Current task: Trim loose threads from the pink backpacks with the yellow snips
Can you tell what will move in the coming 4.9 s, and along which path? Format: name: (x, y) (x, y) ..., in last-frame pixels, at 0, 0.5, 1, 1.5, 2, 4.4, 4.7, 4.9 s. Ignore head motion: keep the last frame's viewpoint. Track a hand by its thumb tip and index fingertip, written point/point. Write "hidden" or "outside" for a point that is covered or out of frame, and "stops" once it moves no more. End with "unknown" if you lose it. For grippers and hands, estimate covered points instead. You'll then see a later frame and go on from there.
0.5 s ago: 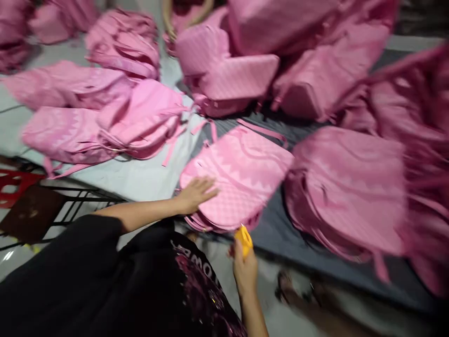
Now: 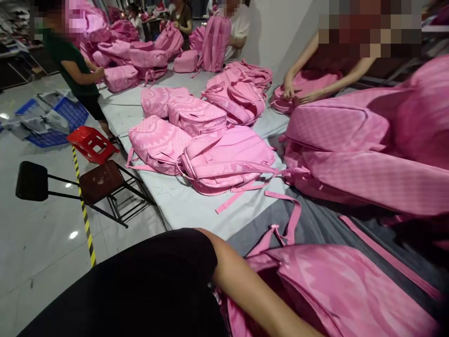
yellow snips: outside outside outside outside (302, 336) hidden hidden outside
pink backpack: (309, 296) (293, 283) (309, 275) (327, 281) (314, 269) hidden hidden hidden
pink backpack: (228, 159) (228, 159) (228, 159) (228, 159) (228, 159) (230, 157) (242, 174) (272, 232)

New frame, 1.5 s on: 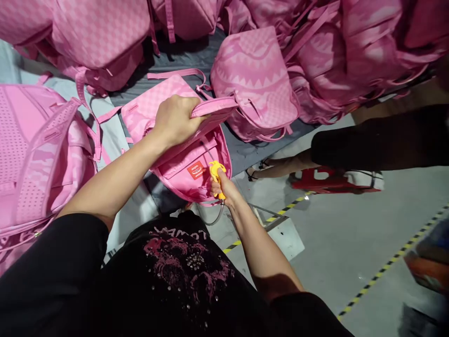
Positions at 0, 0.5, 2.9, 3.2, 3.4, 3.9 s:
yellow snips: (217, 176) (204, 171) hidden hidden (207, 162) (220, 140)
pink backpack: (179, 139) (172, 142) (293, 58) stops
pink backpack: (39, 159) (39, 159) (4, 174) (32, 179) (128, 172) (187, 173)
left hand: (206, 112)/(197, 118) (218, 131)/(208, 133) (80, 181)/(71, 168) (116, 179)/(117, 165) (180, 198)/(179, 181) (159, 173)/(161, 172)
right hand: (218, 167)/(214, 178) (200, 183)/(209, 183) unknown

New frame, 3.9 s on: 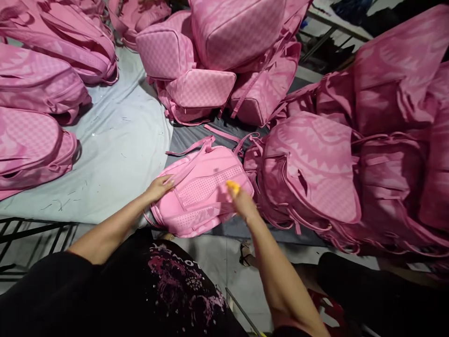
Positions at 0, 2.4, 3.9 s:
yellow snips: (233, 188) (191, 238) (166, 236)
pink backpack: (200, 190) (213, 188) (210, 185)
left hand: (176, 180)/(177, 182) (180, 177)/(186, 187) (182, 176)/(189, 186)
right hand: (226, 191)/(228, 193) (186, 241)/(190, 244) (161, 251)/(164, 253)

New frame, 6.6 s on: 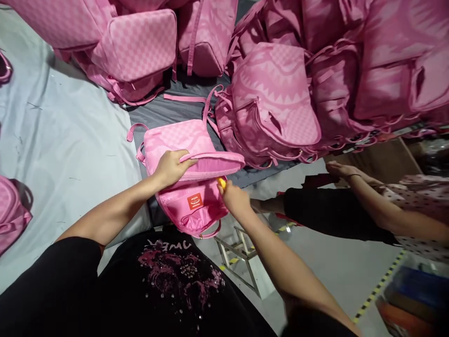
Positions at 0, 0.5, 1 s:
yellow snips: (222, 184) (214, 218) (198, 210)
pink backpack: (186, 173) (187, 177) (198, 176)
left hand: (194, 159)/(184, 167) (192, 153)/(186, 161) (201, 157)/(193, 161)
right hand: (221, 189)/(226, 190) (205, 208)/(207, 223) (200, 203)/(193, 214)

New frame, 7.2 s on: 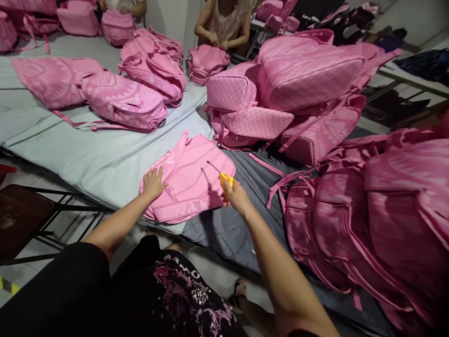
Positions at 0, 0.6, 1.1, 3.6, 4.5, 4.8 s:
yellow snips: (226, 181) (209, 178) hidden (186, 240) (194, 226) (208, 218)
pink backpack: (188, 178) (192, 181) (194, 177) (194, 184) (203, 173) (206, 170)
left hand: (167, 182)/(161, 166) (155, 177)/(162, 185) (158, 178)/(165, 188) (169, 182)/(170, 185) unknown
right hand: (226, 179)/(225, 181) (203, 184)/(206, 188) unknown

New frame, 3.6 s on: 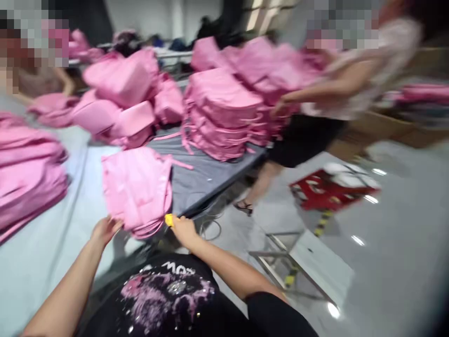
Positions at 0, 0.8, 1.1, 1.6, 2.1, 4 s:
yellow snips: (170, 220) (168, 211) (170, 197) (175, 197) (181, 230) hidden
pink backpack: (138, 190) (137, 180) (137, 177) (134, 172) (133, 173) (120, 189)
right hand: (172, 230)/(175, 219) (169, 215)/(168, 204) (172, 202)/(174, 194) (175, 202)/(178, 197) (179, 230)/(181, 228) (140, 209)/(145, 207)

